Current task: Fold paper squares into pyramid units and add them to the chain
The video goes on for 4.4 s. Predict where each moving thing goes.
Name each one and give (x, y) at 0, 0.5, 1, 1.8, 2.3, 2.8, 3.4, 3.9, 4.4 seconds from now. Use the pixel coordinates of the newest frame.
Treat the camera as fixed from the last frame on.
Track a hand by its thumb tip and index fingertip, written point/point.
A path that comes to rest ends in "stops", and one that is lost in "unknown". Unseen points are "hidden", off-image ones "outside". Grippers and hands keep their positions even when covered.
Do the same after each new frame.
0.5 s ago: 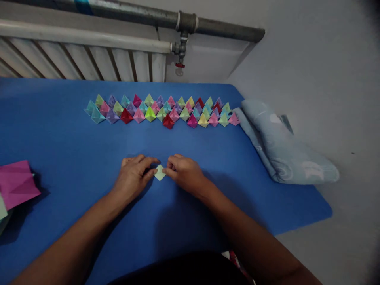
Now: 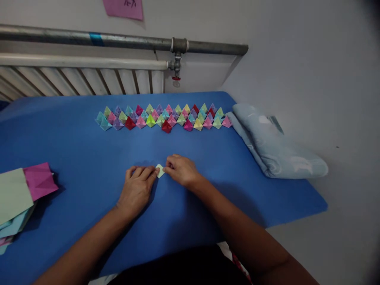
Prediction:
light green origami paper unit: (160, 171) (159, 170) (158, 173) (158, 158) (160, 160) (162, 167) stops
left hand: (151, 177)/(161, 168) (155, 166)/(161, 168) (154, 169)/(154, 168) (157, 159)/(158, 157) (156, 160)/(157, 163) (157, 170)/(160, 169) (158, 166)/(159, 170) (158, 165)/(157, 170) (158, 165)/(155, 171)
right hand: (165, 166)/(167, 169) (167, 167)/(167, 168) (168, 164)/(168, 165) (161, 159)/(164, 164) (164, 162)/(162, 163) (166, 171)/(163, 168) (165, 165)/(164, 167) stops

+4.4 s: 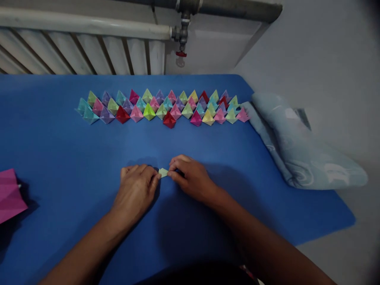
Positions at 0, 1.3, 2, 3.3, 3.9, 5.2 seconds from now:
light green origami paper unit: (163, 173) (162, 171) (162, 174) (161, 175) (158, 174) (157, 158)
left hand: (160, 174)/(156, 181) (159, 174)/(154, 179) (147, 188)/(158, 175) (146, 191)/(158, 176) (150, 179)/(156, 169) (156, 162)/(156, 155)
right hand: (169, 172)/(170, 174) (171, 170)/(171, 173) (163, 172)/(170, 172) (168, 171)/(170, 170) (166, 174)/(165, 178) (159, 163)/(161, 164)

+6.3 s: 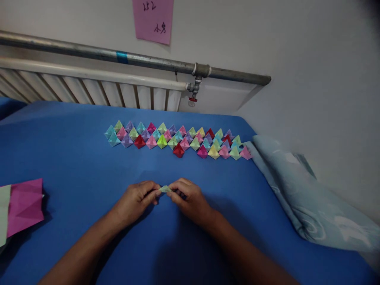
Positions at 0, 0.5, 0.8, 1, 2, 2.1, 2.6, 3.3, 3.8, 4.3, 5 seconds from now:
left hand: (161, 191)/(161, 196) (159, 190)/(159, 196) (160, 189)/(159, 192) (162, 191)/(163, 192) (160, 192)/(164, 188) (159, 192)/(163, 188) (160, 191)/(163, 191) (160, 190)/(162, 193) (157, 186)/(158, 190) (164, 188)/(159, 182) (158, 186)/(156, 181)

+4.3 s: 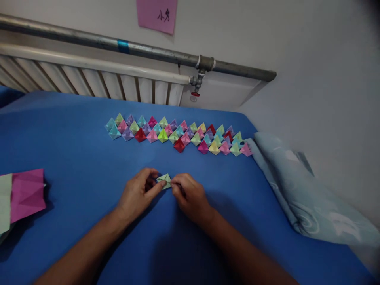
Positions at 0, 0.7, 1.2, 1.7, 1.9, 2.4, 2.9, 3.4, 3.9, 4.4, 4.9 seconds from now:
light green origami paper unit: (165, 181) (162, 180) (164, 188) (167, 193) (166, 193) (164, 194) (161, 185) (162, 182) (167, 182) (165, 191) (165, 192)
left hand: (164, 181)/(160, 175) (159, 179)/(157, 174) (161, 184)/(163, 182) (164, 190)/(170, 188) (163, 189)/(169, 187) (162, 185)/(164, 189) (157, 179)/(160, 176) (164, 181)/(160, 175) (168, 184)/(164, 178) (160, 189)/(168, 187) (162, 183)/(164, 187)
right hand: (174, 184)/(169, 185) (174, 185)/(169, 187) (172, 185)/(171, 184) (170, 187)/(166, 190) (169, 186)/(166, 190) (168, 186)/(165, 191) (169, 183)/(167, 181) (166, 188)/(169, 175) (171, 186)/(172, 171) (168, 194)/(164, 181) (172, 184)/(168, 187)

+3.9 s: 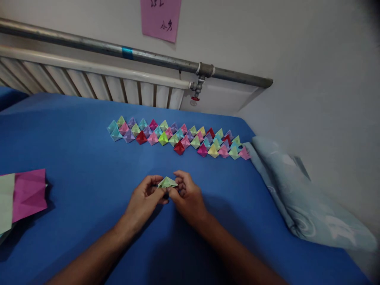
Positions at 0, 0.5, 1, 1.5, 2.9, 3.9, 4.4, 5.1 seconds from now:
light green origami paper unit: (167, 184) (165, 193) (165, 194) (164, 196) (166, 192) stops
left hand: (168, 185)/(164, 179) (161, 190)/(168, 188) (162, 185)/(164, 189) (162, 187)/(166, 189) (158, 184)/(162, 184) (159, 198)/(166, 198) (161, 200)/(165, 199) (156, 190)/(157, 189)
right hand: (171, 187)/(172, 173) (168, 195)/(164, 183) (172, 186)/(168, 189) (168, 189)/(163, 191) (170, 184)/(171, 190) (175, 199)/(167, 195) (173, 201)/(168, 200) (181, 194)/(176, 194)

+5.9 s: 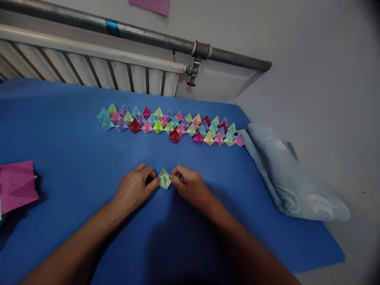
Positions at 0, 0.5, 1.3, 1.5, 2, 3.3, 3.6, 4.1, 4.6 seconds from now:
light green origami paper unit: (164, 180) (164, 179) (164, 181) (164, 180) (179, 162) (189, 136) stops
left hand: (156, 177)/(154, 180) (154, 184)/(163, 184) (149, 172)/(154, 169) (151, 172)/(154, 169) (151, 171)/(154, 169) (152, 171)/(155, 171) (153, 169)/(155, 168) stops
right hand: (174, 176)/(172, 181) (174, 183)/(164, 183) (180, 180)/(173, 183) (168, 194)/(163, 190) (186, 170)/(181, 172) (186, 151)/(182, 152) (188, 151)/(185, 148) (186, 149)/(183, 145) (171, 153)/(170, 144)

